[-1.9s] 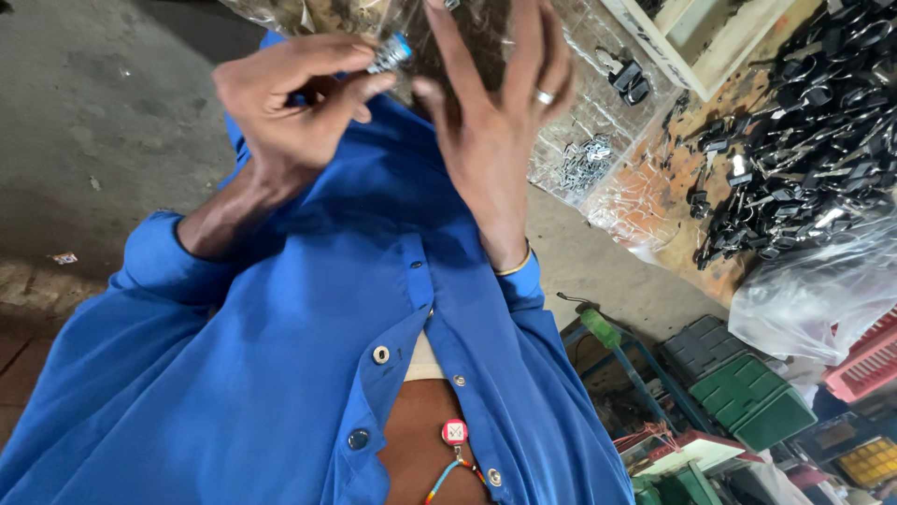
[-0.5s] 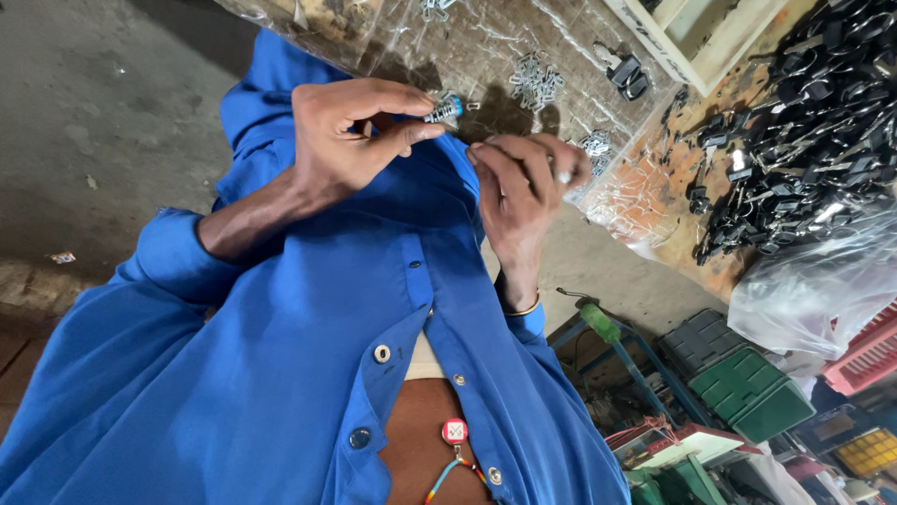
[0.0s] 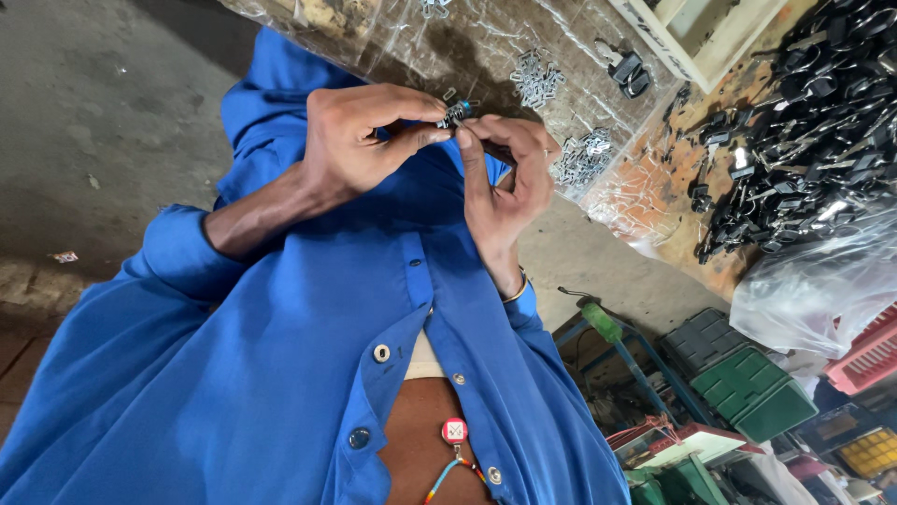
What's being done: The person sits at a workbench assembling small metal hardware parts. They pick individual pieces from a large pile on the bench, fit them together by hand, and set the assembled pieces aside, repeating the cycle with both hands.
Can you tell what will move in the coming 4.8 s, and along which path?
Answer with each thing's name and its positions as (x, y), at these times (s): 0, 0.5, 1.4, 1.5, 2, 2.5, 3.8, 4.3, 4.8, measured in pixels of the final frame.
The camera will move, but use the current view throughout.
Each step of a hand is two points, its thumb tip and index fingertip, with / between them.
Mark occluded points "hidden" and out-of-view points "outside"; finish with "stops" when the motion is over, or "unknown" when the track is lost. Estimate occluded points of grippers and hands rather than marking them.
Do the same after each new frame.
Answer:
lock cylinder with blue end: (454, 114) (457, 118) (480, 130) (480, 116) (479, 109) (463, 107) (482, 124) (498, 150) (498, 140)
black-headed keys on a ring: (629, 73) (629, 73) (629, 73) (629, 73) (629, 73) (629, 73) (629, 73) (591, 110) (551, 148)
left hand: (440, 132)/(436, 107) (434, 135)/(439, 118) (466, 146)/(463, 121) (464, 134)/(460, 111) (441, 126)/(459, 114) (448, 124)/(446, 96) (458, 139)/(465, 128) (491, 161)/(503, 135) (488, 147)/(499, 116)
right hand: (461, 132)/(483, 123) (461, 139)/(494, 125) (508, 148)/(522, 142) (512, 145)/(523, 138) (474, 138)/(503, 113) (462, 150)/(482, 124) (471, 139)/(504, 102) (618, 87)/(646, 82) (546, 160)/(563, 137)

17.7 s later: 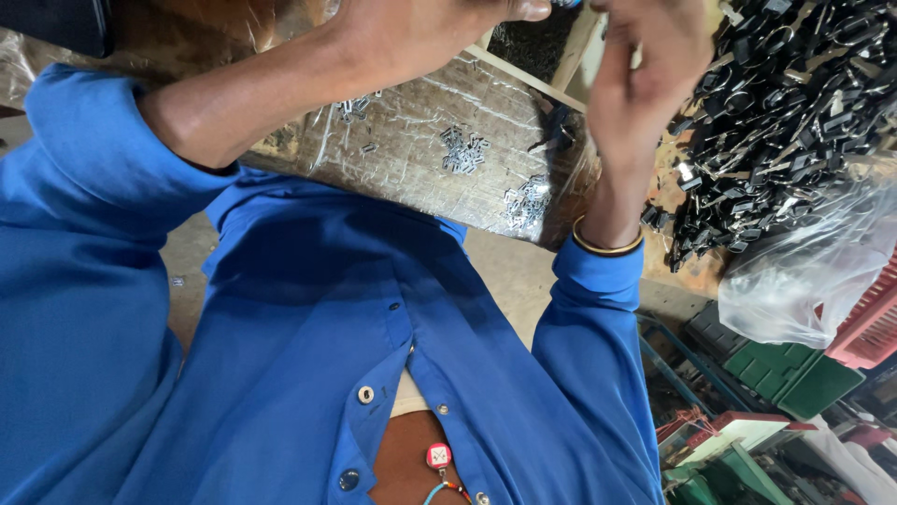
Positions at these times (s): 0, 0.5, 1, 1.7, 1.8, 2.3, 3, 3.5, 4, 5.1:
lock cylinder with blue end: (563, 3) hidden hidden (339, 204) (340, 202) (419, 214) (424, 213) (423, 216) (414, 211) (396, 218)
right hand: (615, 4)/(600, 2) (645, 40)/(641, 24) (557, 159)/(581, 145) (363, 223)/(377, 182) (374, 222)/(375, 201) (451, 223)/(459, 217) (430, 227)/(439, 220) (464, 236)/(480, 226) (432, 226)/(436, 223) (411, 226)/(420, 205)

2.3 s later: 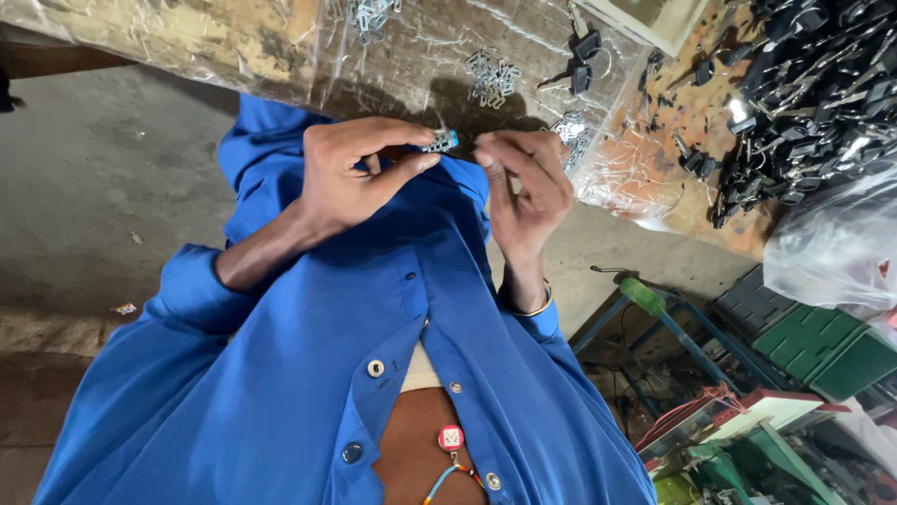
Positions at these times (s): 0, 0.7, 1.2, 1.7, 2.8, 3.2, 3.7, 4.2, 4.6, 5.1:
lock cylinder with blue end: (440, 140) (446, 140) (444, 145) (434, 139) (414, 148) (400, 135) (401, 133) (401, 133) (341, 112) (374, 122)
left hand: (428, 158)/(425, 136) (431, 160)/(432, 143) (431, 161)/(427, 140) (423, 155)/(416, 133) (405, 167)/(399, 147) (392, 153)/(383, 132) (393, 152)/(384, 131) (386, 154)/(381, 137) (339, 132)/(322, 114) (370, 142)/(356, 120)
right hand: (476, 150)/(487, 140) (452, 158)/(463, 144) (491, 172)/(509, 157) (454, 157)/(460, 150) (430, 159)/(441, 133) (434, 166)/(446, 145) (434, 167)/(443, 163) (403, 150)/(416, 143) (375, 108)/(372, 71) (409, 161)/(415, 156)

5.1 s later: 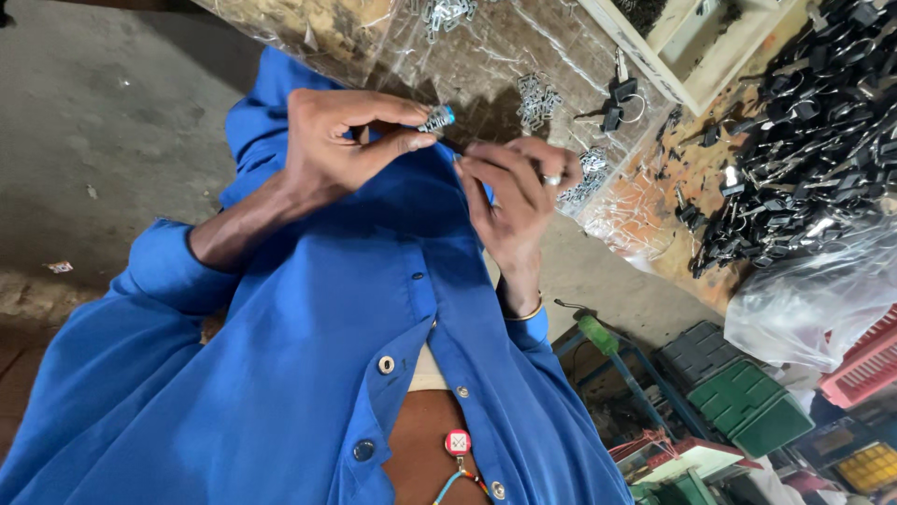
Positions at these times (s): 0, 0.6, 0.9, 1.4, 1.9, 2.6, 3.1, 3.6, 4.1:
lock cylinder with blue end: (436, 119) (470, 143) (488, 165) (492, 152) (490, 150) (503, 164) (497, 153) (493, 146) (489, 143)
left hand: (426, 139)/(419, 114) (457, 163)/(452, 139) (469, 183)/(470, 169) (479, 167)/(477, 145) (476, 166)/(476, 144) (480, 181)/(484, 169) (481, 166)/(483, 145) (480, 160)/(474, 141) (477, 162)/(474, 139)
right hand: (460, 165)/(471, 161) (476, 160)/(498, 144) (490, 184)/(501, 173) (510, 194)/(523, 188) (495, 168)/(510, 157) (505, 191)/(512, 182) (525, 196)/(547, 179) (530, 191)/(546, 185) (502, 170)/(512, 163)

